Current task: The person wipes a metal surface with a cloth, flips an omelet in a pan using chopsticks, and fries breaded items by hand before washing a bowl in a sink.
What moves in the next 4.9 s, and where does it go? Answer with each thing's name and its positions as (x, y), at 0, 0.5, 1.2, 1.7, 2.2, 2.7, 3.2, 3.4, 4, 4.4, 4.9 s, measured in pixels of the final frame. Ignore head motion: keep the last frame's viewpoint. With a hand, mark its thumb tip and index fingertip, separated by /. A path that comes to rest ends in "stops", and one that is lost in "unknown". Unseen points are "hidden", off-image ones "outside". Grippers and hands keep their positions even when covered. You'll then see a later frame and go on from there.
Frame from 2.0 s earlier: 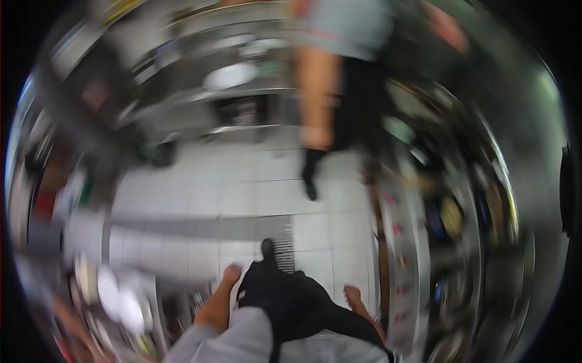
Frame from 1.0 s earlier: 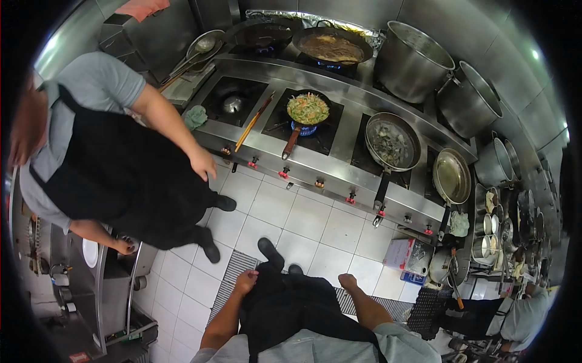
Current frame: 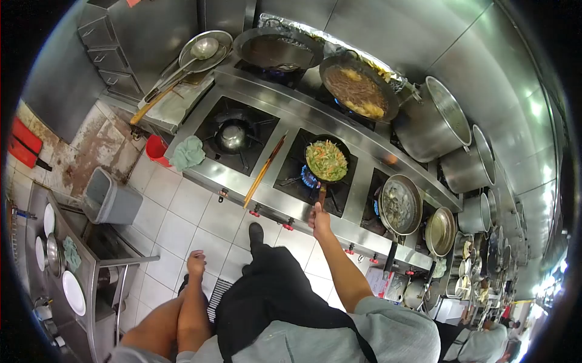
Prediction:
left hand: (205, 256)/(205, 253) (200, 275)/(199, 272) (167, 239)/(169, 236) (154, 237)/(157, 234) (111, 271)/(113, 270) (98, 286)/(98, 283) (97, 282)/(98, 276) (97, 284)/(98, 279) (102, 283)/(101, 277) (102, 283)/(100, 277) (98, 291)/(95, 282)
right hand: (312, 203)/(309, 210) (305, 203)/(302, 210) (264, 266)/(274, 265) (239, 313)/(246, 314) (213, 354)/(215, 355) (210, 357)/(210, 358) outside outside outside (160, 360)/(158, 357) (162, 360)/(161, 357)

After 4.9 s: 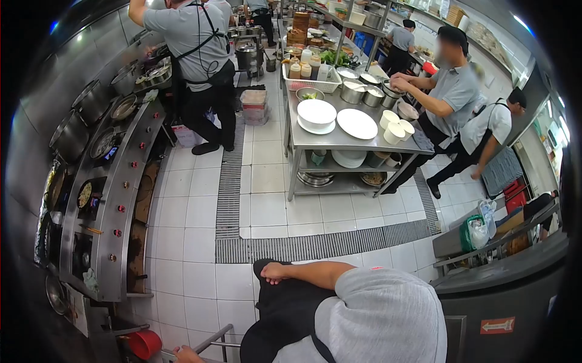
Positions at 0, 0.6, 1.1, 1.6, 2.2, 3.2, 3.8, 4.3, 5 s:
blue-handled metal tongs: hidden hidden hidden hidden hidden (76, 291) (42, 226) (41, 231) (73, 355)
left hand: (181, 350)/(177, 354) (183, 349)/(177, 351) (183, 349)/(177, 351) outside unknown
right hand: (262, 275)/(262, 278) (263, 272)/(264, 274) (268, 280)/(263, 276) (249, 275)/(248, 275) (192, 265)/(193, 267) (74, 285)/(85, 285) (41, 222)/(42, 219) (38, 224)/(40, 220) (69, 346)/(68, 343)

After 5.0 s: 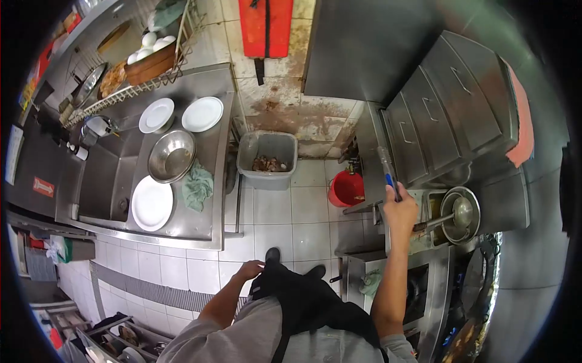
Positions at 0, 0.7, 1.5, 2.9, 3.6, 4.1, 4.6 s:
blue-handled metal tongs: (388, 172) (478, 296) (493, 268) (439, 237) (420, 264) (183, 103) (157, 5)
left hand: (261, 270)/(263, 269) (252, 254)/(253, 249) (264, 282)/(267, 278) (217, 274)/(219, 269) (200, 275)/(200, 269) (198, 205)/(201, 197) (193, 209)/(196, 205)
right hand: (393, 191)/(404, 188) (478, 302)/(480, 305) (491, 272)/(492, 274) (437, 244)/(436, 247) (411, 265)/(414, 270) (190, 123)/(188, 97) (149, 52)/(154, 45)

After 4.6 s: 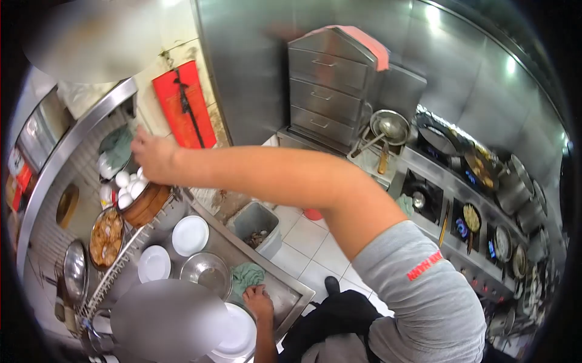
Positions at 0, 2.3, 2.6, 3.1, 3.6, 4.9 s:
pink cloth: (366, 44) (374, 54) (357, 110) (350, 139) (356, 152) (367, 150)
left hand: (265, 294)/(264, 287) (303, 79)/(296, 75) (324, 101)/(321, 97) (349, 125)/(345, 123) (350, 142)/(354, 145) (362, 149)/(363, 149)
right hand: (160, 171)/(157, 165) (419, 25)/(412, 23) (390, 120)/(388, 120) (357, 157)/(350, 158) (362, 149)/(363, 154) (370, 141)/(366, 144)

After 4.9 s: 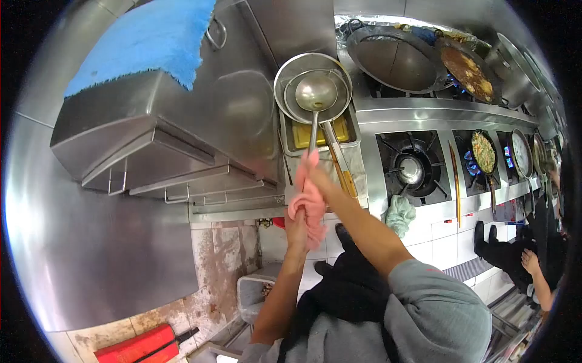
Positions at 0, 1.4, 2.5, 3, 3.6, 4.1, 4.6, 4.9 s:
pink cloth: (308, 201) (355, 187) (349, 185) (331, 215) (329, 209) (341, 233) (346, 234) (351, 253)
left hand: (300, 205)/(301, 198) (333, 203)/(334, 197) (346, 195)/(332, 186) (328, 226)/(325, 222) (330, 223)/(322, 220) (336, 241)/(328, 234) (321, 252)/(314, 236) (327, 266)/(321, 244)
right hand: (302, 168)/(299, 174) (354, 163)/(357, 149) (359, 172)/(358, 176) (333, 180)/(325, 180) (324, 181)/(319, 186) (339, 232)/(339, 229) (356, 228)/(356, 218) (362, 249)/(364, 248)

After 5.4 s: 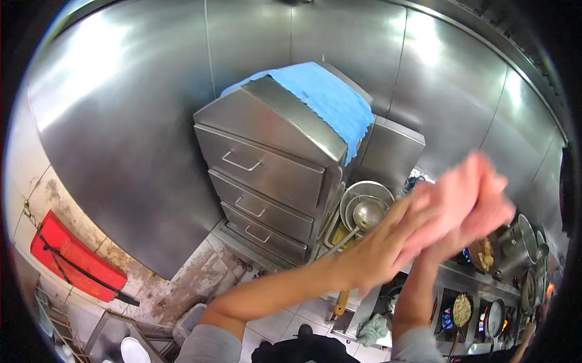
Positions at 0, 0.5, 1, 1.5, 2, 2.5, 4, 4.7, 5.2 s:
small frying pan with omelet: (462, 310) (462, 310) (462, 310) (462, 310) (462, 310) (462, 316) (121, 330) outside (436, 334)
pink cloth: (459, 204) (307, 95) stops
left hand: (415, 247)/(436, 204) (303, 296)/(305, 285) (248, 346)/(250, 344) (308, 347)/(310, 343) outside outside outside outside outside
right hand: (455, 188)/(478, 177) (308, 26)/(295, 12) outside outside (460, 343)/(468, 342) (451, 341)/(445, 344) outside outside outside

